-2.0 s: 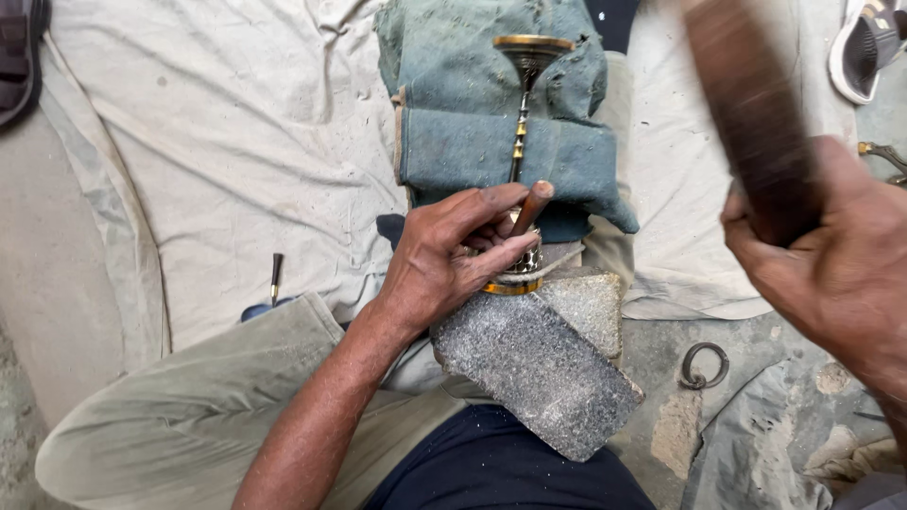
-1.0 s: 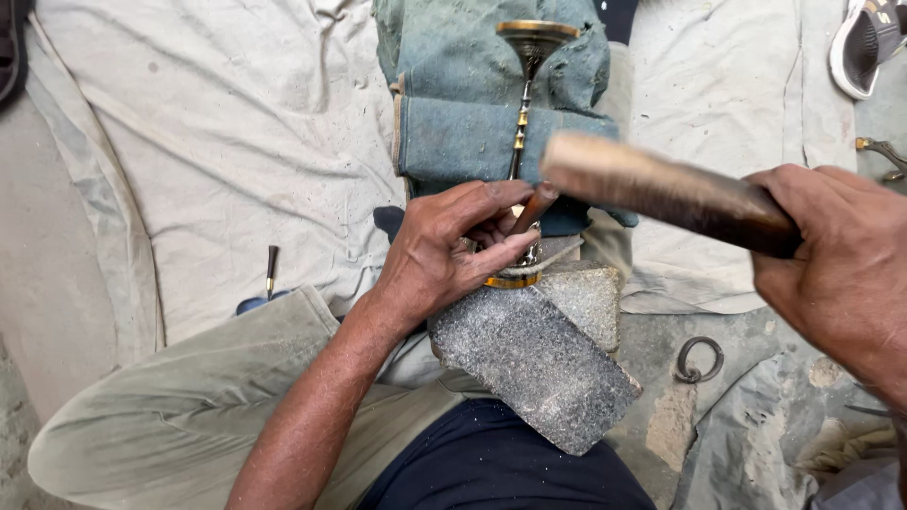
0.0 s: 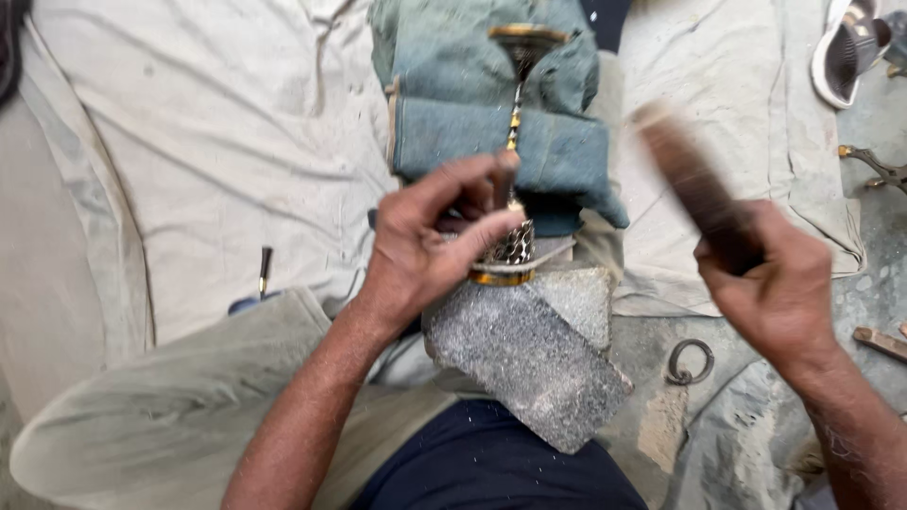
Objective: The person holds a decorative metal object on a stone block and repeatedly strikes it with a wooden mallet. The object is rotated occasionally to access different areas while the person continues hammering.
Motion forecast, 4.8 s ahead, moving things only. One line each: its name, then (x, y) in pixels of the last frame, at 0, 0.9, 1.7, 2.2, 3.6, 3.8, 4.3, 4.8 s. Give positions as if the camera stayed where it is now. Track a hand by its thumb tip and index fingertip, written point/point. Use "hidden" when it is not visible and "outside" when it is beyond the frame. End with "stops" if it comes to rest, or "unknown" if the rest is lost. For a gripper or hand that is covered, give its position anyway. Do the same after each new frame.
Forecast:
wooden mallet stick: (701, 191) (613, 100) (633, 65) (606, 117) (760, 76) (665, 158) (608, 246) (610, 261)
small wooden-handled chisel: (503, 181) (475, 195) (487, 187) (494, 190) (516, 185) (521, 189) (519, 411) (500, 221)
left hand: (516, 222)/(510, 162) (506, 222)/(481, 189) (508, 217)/(489, 162) (512, 217)/(493, 169) (529, 224)/(513, 171) (533, 228)/(519, 173) (516, 472)/(533, 418) (505, 254)/(499, 214)
right hand: (701, 248)/(715, 229) (726, 139)/(723, 82) (715, 150)/(718, 109) (707, 172)/(696, 129) (716, 136)/(749, 96) (734, 198)/(746, 172) (576, 281)/(579, 264) (572, 286)/(579, 263)

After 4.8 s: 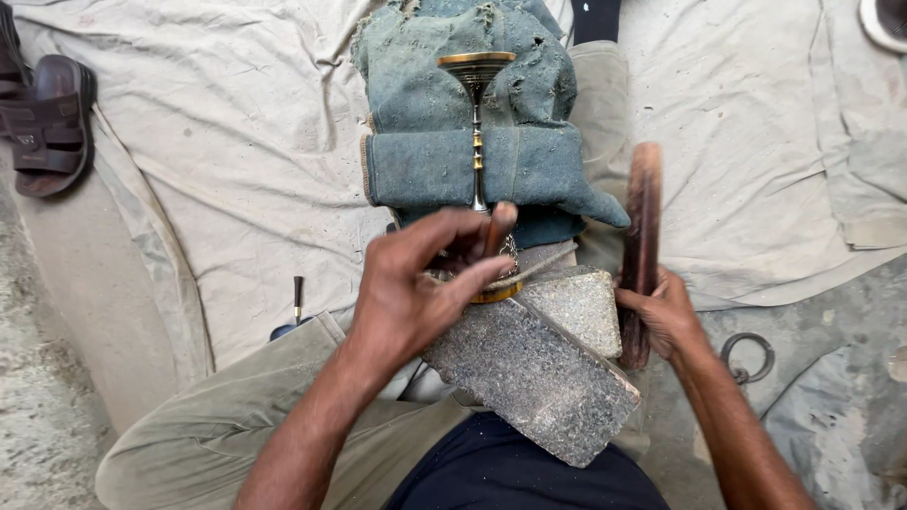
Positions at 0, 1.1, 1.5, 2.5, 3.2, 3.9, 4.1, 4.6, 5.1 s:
wooden mallet stick: (641, 255) (561, 150) (517, 109) (560, 166) (555, 120) (693, 237) (702, 240) (691, 269) (700, 265)
small wooden-handled chisel: (497, 232) (454, 208) (459, 204) (468, 213) (472, 200) (543, 206) (556, 223) (566, 221) (565, 218)
left hand: (506, 265)/(495, 226) (479, 226)/(452, 192) (483, 223)/(457, 181) (485, 224)/(461, 179) (492, 223)/(472, 183) (531, 248)/(542, 195) (543, 256)/(549, 213) (561, 244)/(566, 217) (541, 251)/(564, 206)
right hand: (603, 285)/(608, 260) (683, 182)/(671, 153) (648, 188)/(654, 142) (650, 181)/(638, 140) (652, 167)/(652, 136) (634, 315)/(656, 283) (631, 321)/(657, 291) (628, 330)/(650, 309) (644, 321)/(661, 308)

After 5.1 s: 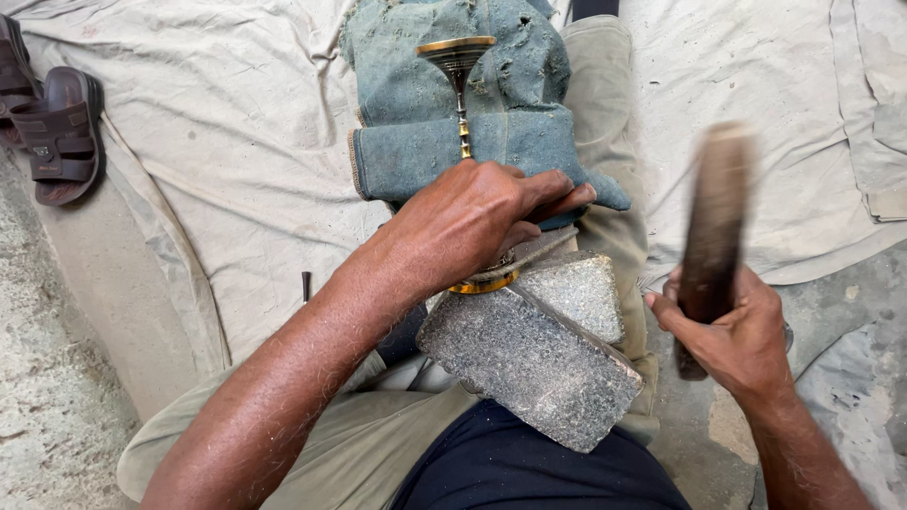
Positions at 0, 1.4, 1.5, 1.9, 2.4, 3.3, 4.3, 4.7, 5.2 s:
wooden mallet stick: (711, 244) (701, 274) (683, 277) (659, 273) (693, 288) (713, 267) (777, 258) (743, 236) (760, 246)
small wooden-handled chisel: (565, 203) (573, 219) (571, 220) (570, 224) (572, 226) (565, 213) (554, 188) (563, 205) (566, 203)
left hand: (543, 237)/(564, 190) (549, 243)/(578, 204) (550, 246)/(579, 206) (560, 242)/(582, 206) (550, 242)/(579, 205) (537, 242)/(575, 194) (535, 226)/(550, 178) (537, 230)/(558, 194) (539, 232)/(574, 184)
right hand: (654, 304)/(672, 290) (635, 326)/(661, 320) (639, 318)/(663, 308) (637, 327)/(658, 313) (635, 324)/(658, 324) (652, 322)/(684, 289) (666, 302)/(707, 277) (672, 293)/(694, 262) (655, 300)/(676, 276)

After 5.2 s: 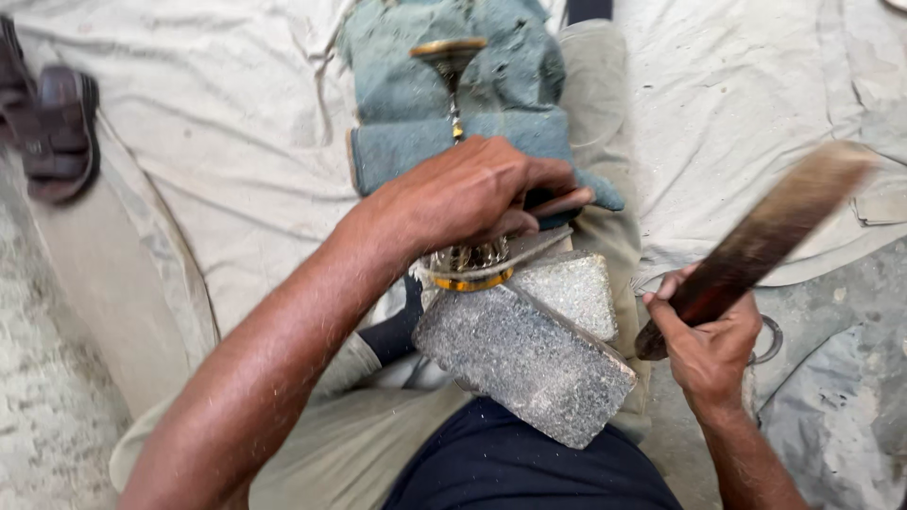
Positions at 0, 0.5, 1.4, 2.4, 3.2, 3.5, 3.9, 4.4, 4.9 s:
wooden mallet stick: (751, 248) (780, 304) (662, 287) (702, 348) (676, 394) (681, 364) (725, 324) (866, 425) (847, 239)
small wooden-handled chisel: (561, 204) (568, 223) (472, 333) (561, 434) (483, 284) (463, 323) (437, 288) (501, 237) (510, 237)
engraved metal goblet: (458, 133) (458, 133) (458, 133) (458, 133) (458, 133) (482, 173) (492, 181) (474, 162) (474, 162)
knotted white rope: (479, 273) (479, 273) (479, 273) (479, 273) (495, 262) (494, 282) (492, 294) (484, 285) (484, 285)
left hand: (534, 232)/(569, 185) (560, 229)/(555, 215) (488, 355)/(478, 319) (564, 461)/(567, 428) (492, 284)/(492, 246) (498, 293)/(492, 272) (456, 283)/(461, 264) (511, 274)/(512, 218) (521, 261)/(511, 216)
right hand: (648, 301)/(669, 277) (656, 302)/(694, 293) (630, 274)/(631, 269) (655, 387)/(666, 323) (614, 437)/(639, 374) (601, 432)/(634, 364) (648, 412)/(669, 338) (866, 431)/(855, 275) (744, 354)/(759, 320)

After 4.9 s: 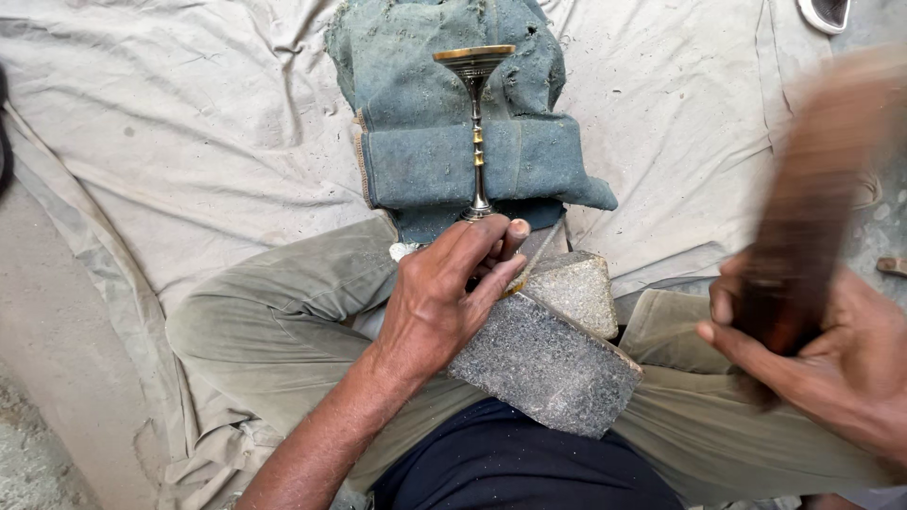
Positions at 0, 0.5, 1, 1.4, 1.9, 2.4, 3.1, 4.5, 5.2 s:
wooden mallet stick: (801, 234) (670, 270) (794, 204) (761, 244) (690, 274) (715, 273) (700, 274) (681, 312) (721, 326)
small wooden-handled chisel: (510, 242) (500, 231) (512, 214) (555, 203) (572, 236) (578, 228) (579, 228) (579, 243) (583, 250)
left hand: (521, 265)/(513, 221) (511, 258)/(495, 213) (511, 251)/(511, 195) (543, 246)/(557, 197) (565, 259)/(562, 225) (563, 252)/(580, 220) (560, 260)/(583, 214) (565, 261)/(590, 227) (548, 275)/(602, 233)
right hand: (717, 340)/(729, 309) (741, 297)/(719, 215) (702, 309)/(720, 236) (666, 342)/(684, 307) (671, 335)/(703, 314) (674, 343)/(702, 315) (687, 337)/(707, 304) (661, 363)/(684, 348) (654, 358)/(679, 348)

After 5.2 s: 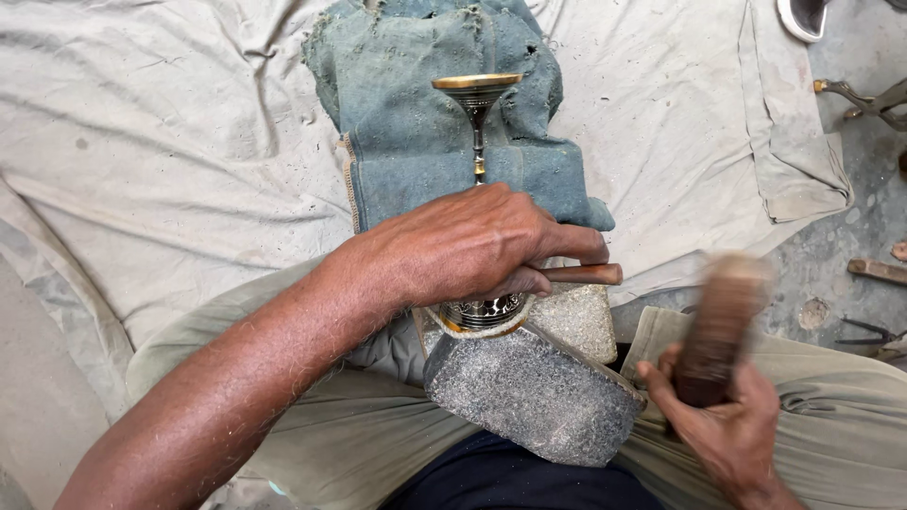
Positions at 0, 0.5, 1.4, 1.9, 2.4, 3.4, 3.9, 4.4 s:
wooden mallet stick: (713, 340) (697, 345) (751, 327) (627, 237) (653, 214) (648, 251) (720, 232) (686, 258)
small wooden-handled chisel: (581, 273) (581, 276) (569, 230) (499, 255) (500, 252) (526, 253) (539, 254) (552, 258)
left hand: (545, 298)/(601, 255) (548, 299)/(604, 254) (553, 270)/(576, 219) (508, 281)/(501, 237) (503, 280)/(502, 237) (519, 283)/(524, 236) (528, 287)/(539, 237) (527, 289)/(548, 237)
right hand: (647, 372)/(671, 361) (635, 381)/(661, 368) (666, 365)/(683, 341) (662, 319)/(681, 264) (678, 292)/(692, 245) (693, 291)/(703, 257) (694, 281)/(708, 254) (696, 293)/(703, 271)

